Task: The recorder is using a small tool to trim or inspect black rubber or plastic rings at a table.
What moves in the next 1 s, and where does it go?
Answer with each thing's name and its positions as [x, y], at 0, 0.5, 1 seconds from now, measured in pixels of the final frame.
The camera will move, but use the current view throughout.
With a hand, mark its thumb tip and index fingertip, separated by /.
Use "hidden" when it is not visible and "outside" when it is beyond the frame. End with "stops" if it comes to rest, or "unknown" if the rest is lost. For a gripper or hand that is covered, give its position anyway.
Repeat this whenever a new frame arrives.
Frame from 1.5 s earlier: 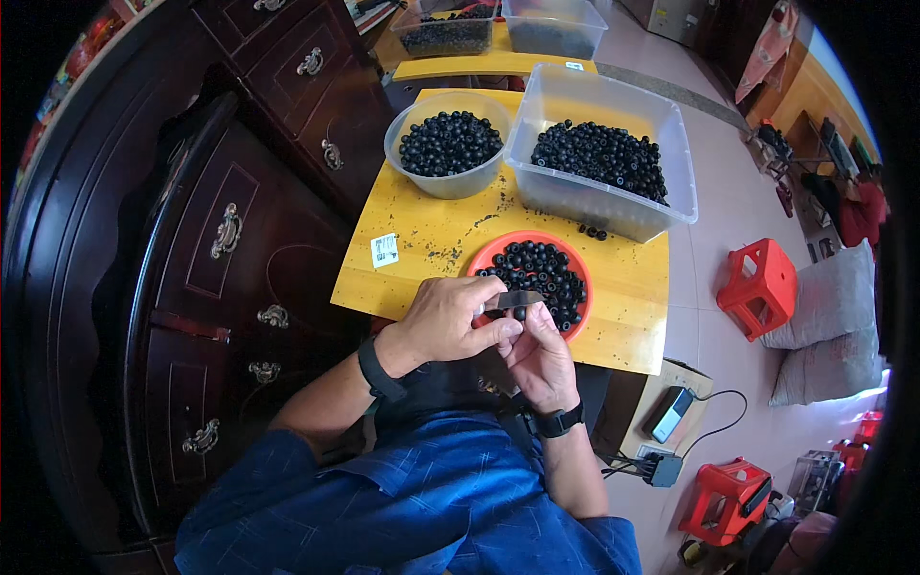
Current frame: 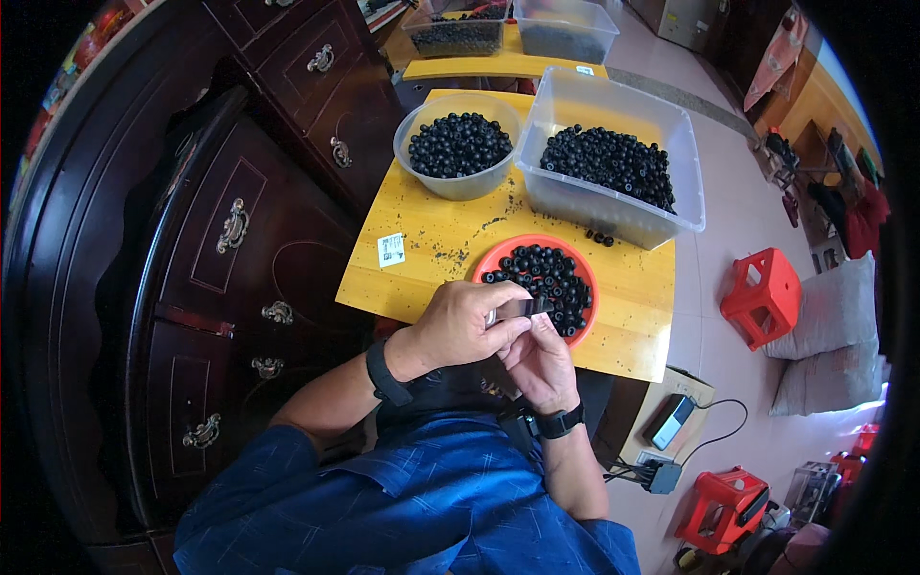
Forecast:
small trimming knife: [519, 308] [456, 135] [474, 265]
left hand: [522, 324]/[527, 298] [470, 164]/[449, 162] [475, 282]/[466, 280]
right hand: [539, 309]/[522, 300] [520, 332]/[525, 318] [482, 323]/[489, 281]

